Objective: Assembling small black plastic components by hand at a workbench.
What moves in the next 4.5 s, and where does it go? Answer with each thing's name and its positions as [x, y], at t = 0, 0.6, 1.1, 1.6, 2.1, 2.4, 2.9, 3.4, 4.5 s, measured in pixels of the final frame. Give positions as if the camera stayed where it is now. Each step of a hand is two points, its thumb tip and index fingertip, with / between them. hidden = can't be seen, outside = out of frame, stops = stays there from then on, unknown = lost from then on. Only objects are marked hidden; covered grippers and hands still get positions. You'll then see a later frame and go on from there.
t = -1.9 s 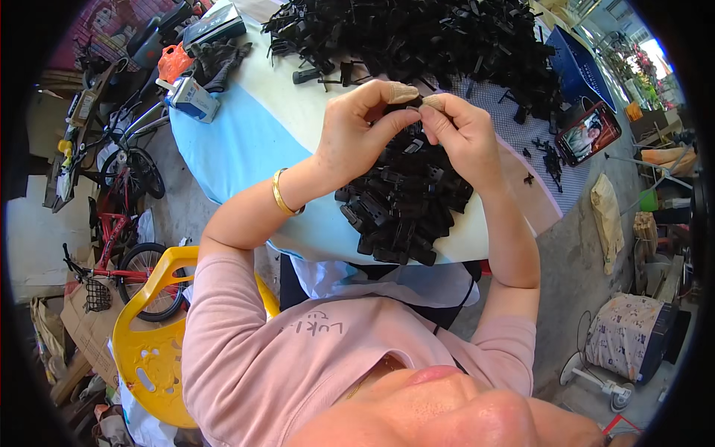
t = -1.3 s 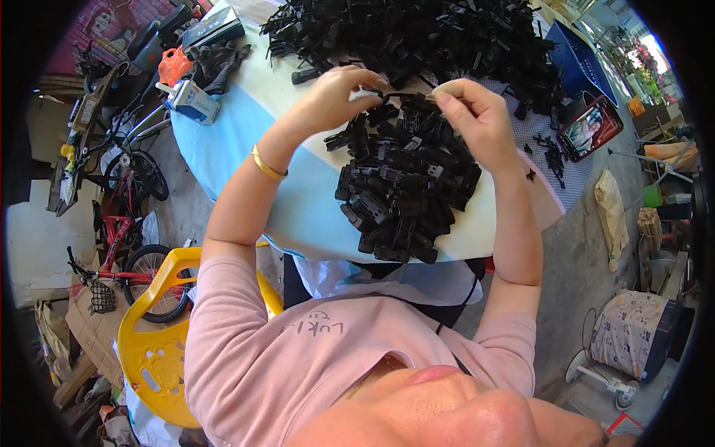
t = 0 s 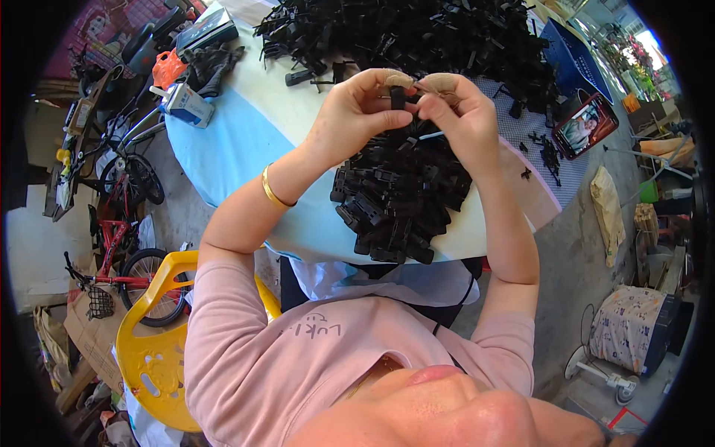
thin metal tool with light blue handle: [422, 95] [407, 104] [417, 109] [433, 113] [414, 105] [416, 104] [433, 110] [427, 105] [426, 102]
black plastic clip piece: [398, 98] [390, 99] [391, 120] [409, 128] [398, 101] [391, 107] hidden hidden hidden
black plastic clip piece: [298, 77] [298, 77] [298, 77] [298, 77] [298, 77] [298, 77] [299, 71] [394, 90] [397, 95]
left hand: [406, 120]/[408, 83] [404, 113]/[400, 88] [408, 128]/[408, 68] [404, 136]/[408, 118] [403, 114]/[402, 92] [401, 117]/[400, 97] [308, 73]/[308, 59] [373, 83]/[374, 65] [405, 114]/[399, 65]
right hand: [419, 99]/[419, 85] [410, 105]/[398, 107] [408, 117]/[411, 102] [421, 124]/[413, 105] [417, 105]/[413, 109] [414, 108]/[410, 112] [431, 111]/[426, 107] [412, 110]/[412, 82] [413, 100]/[413, 93]

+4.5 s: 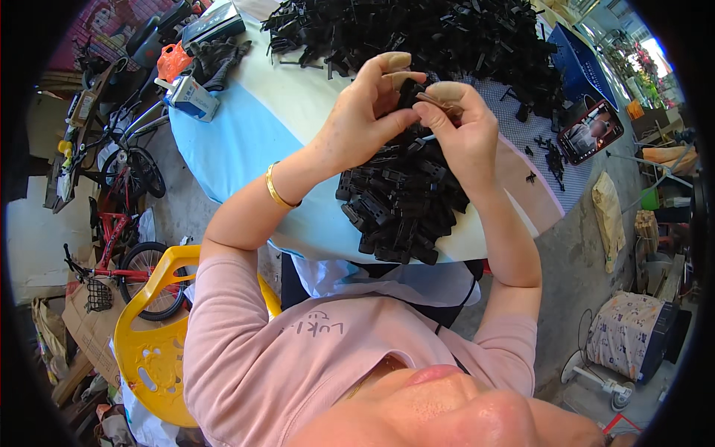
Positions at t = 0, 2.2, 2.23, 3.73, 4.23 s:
thin metal tool with light blue handle: [436, 103] [413, 102] [412, 101] [453, 85] [433, 115]
black plastic clip piece: hidden hidden hidden [398, 76] [406, 125]
left hand: [415, 114]/[410, 65] [406, 109]/[410, 80] [404, 108]/[407, 79] [380, 84]/[396, 75] [405, 99]/[412, 74]
right hand: [424, 100]/[423, 94] [419, 103]/[407, 99] [418, 103]/[405, 97] [454, 82]/[448, 75] [425, 120]/[427, 110]

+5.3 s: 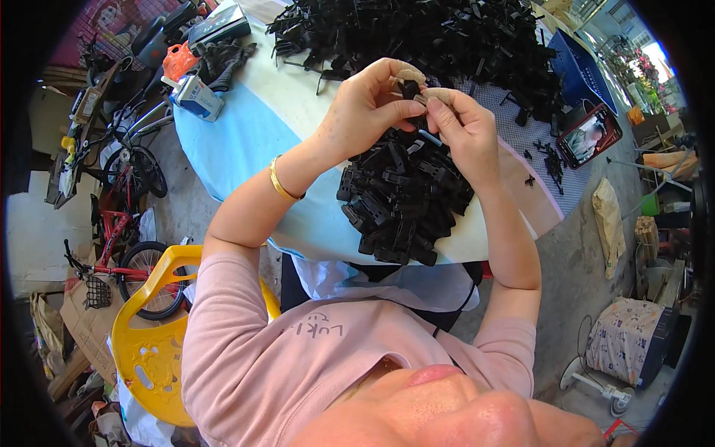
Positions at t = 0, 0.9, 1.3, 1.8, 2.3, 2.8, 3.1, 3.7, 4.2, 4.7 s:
thin metal tool with light blue handle: [425, 103] [470, 98] [455, 117] [431, 107] [453, 113] [434, 90] [434, 80] [435, 83] [423, 93] [447, 104]
black plastic clip piece: [410, 91] [441, 97] [430, 126] [418, 99] hidden hidden hidden hidden hidden hidden
black plastic clip piece: hidden hidden hidden hidden hidden [417, 92] [411, 62] [421, 80] [407, 88] [409, 90]
left hand: [419, 105]/[421, 81] [407, 117]/[420, 49] [422, 121]/[428, 122] [422, 114]/[422, 92] [417, 112]/[419, 91] [409, 106]/[414, 77] [419, 99]/[405, 43] [405, 87]/[400, 46] [412, 101]/[411, 78] [399, 77]/[419, 63]
right hand: [431, 102]/[420, 93] [452, 98]/[456, 79] [443, 120]/[436, 98] [437, 108]/[432, 110] [459, 100]/[449, 97] [438, 94]/[430, 84] [423, 81]/[424, 72] [442, 85]/[437, 85] [426, 96]/[420, 101] [431, 106]/[438, 95]

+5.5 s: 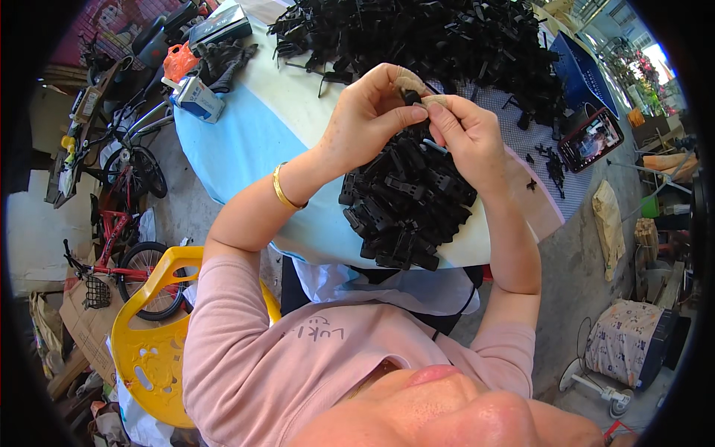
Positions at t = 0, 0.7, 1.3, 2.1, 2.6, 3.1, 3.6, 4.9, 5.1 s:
thin metal tool with light blue handle: [427, 107] [443, 110] [455, 93] [431, 102] [432, 106] stops
black plastic clip piece: hidden hidden [425, 87] [414, 88] [412, 104] [415, 102] stops
left hand: [425, 110]/[422, 87] [360, 69]/[375, 61] [408, 86]/[409, 73] [413, 105]/[410, 91] [423, 114]/[419, 97] [423, 113]/[418, 93] [426, 110]/[416, 94] [421, 119]/[429, 84] [423, 115]/[426, 81]
right hand: [431, 107]/[417, 104] [449, 101]/[440, 100] [439, 96]/[441, 80] [440, 101]/[431, 98] [431, 105]/[425, 115] [433, 108]/[428, 115] [436, 105]/[427, 113] stops

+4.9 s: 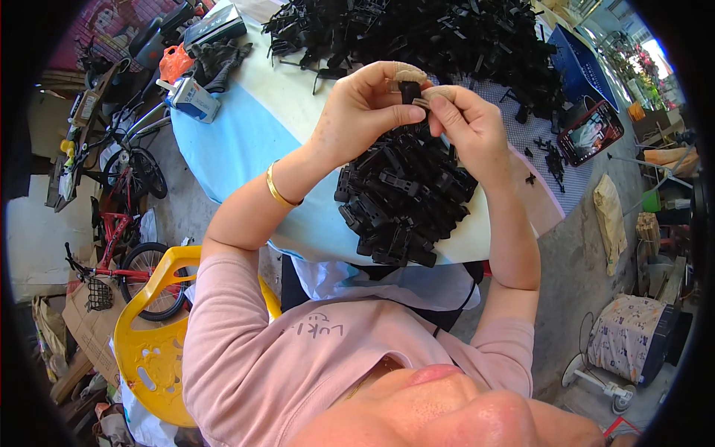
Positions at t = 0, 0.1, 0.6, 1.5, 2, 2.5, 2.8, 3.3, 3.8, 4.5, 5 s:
thin metal tool with light blue handle: [426, 103] [424, 102] [445, 105] [407, 116] [420, 116] [433, 92] [422, 96] [424, 102] [444, 107] [420, 99] [412, 101]
black plastic clip piece: [410, 93] [408, 90] [426, 113] hidden hidden hidden hidden hidden hidden hidden hidden
black plastic clip piece: hidden hidden hidden [405, 85] [407, 83] [416, 94] [409, 90] [405, 103] [403, 90] [409, 90] [398, 101]
left hand: [416, 112]/[423, 76] [417, 109]/[420, 74] [426, 125]/[430, 93] [406, 96]/[409, 72] [417, 104]/[413, 57] [413, 108]/[415, 68] [414, 104]/[414, 78] [415, 106]/[416, 87] [392, 74]/[413, 63] [414, 107]/[421, 73] [414, 110]/[411, 88]
right hand: [435, 97]/[422, 99] [433, 99]/[419, 102] [451, 92]/[438, 98] [401, 124]/[406, 103] [411, 124]/[426, 116] [437, 94]/[429, 95] [426, 99]/[421, 105] [423, 105]/[415, 110] [424, 114]/[437, 104] [427, 101]/[414, 97] [422, 105]/[409, 102]

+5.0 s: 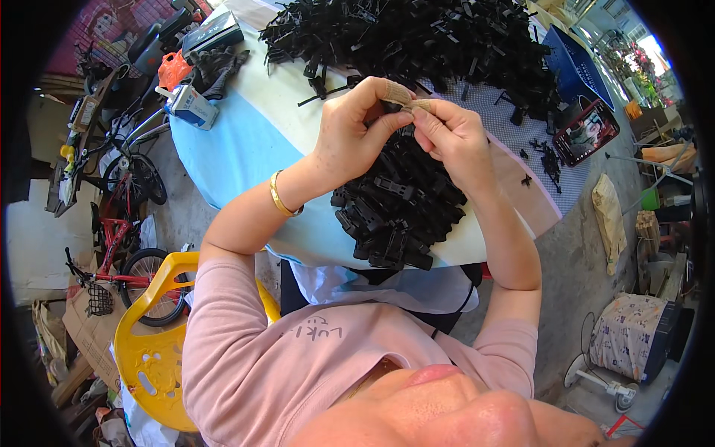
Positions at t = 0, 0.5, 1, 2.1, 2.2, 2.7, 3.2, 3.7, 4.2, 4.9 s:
thin metal tool with light blue handle: [407, 107] [446, 88] [424, 110] [416, 107] [412, 107] [427, 112] [439, 115] [417, 106] [415, 106] [438, 103]
black plastic clip piece: hidden [371, 81] [397, 103] [403, 98] [398, 102] [404, 124] [412, 132] [403, 101] [395, 109] hidden
left hand: [408, 116]/[404, 94] [362, 79]/[376, 66] [397, 101]/[405, 84] [414, 115]/[414, 86] [411, 117]/[408, 90] [414, 130]/[418, 68] [408, 132]/[414, 119] [412, 115]/[408, 91] [410, 119]/[406, 93] [347, 93]/[348, 87]
right hand: [416, 110]/[404, 108] [452, 84]/[447, 80] [415, 116]/[419, 98] [420, 107]/[410, 107] [416, 110]/[407, 110] [414, 122]/[417, 107] [427, 124]/[420, 109] [427, 109]/[421, 113] [418, 111]/[411, 118] [436, 97]/[431, 99]

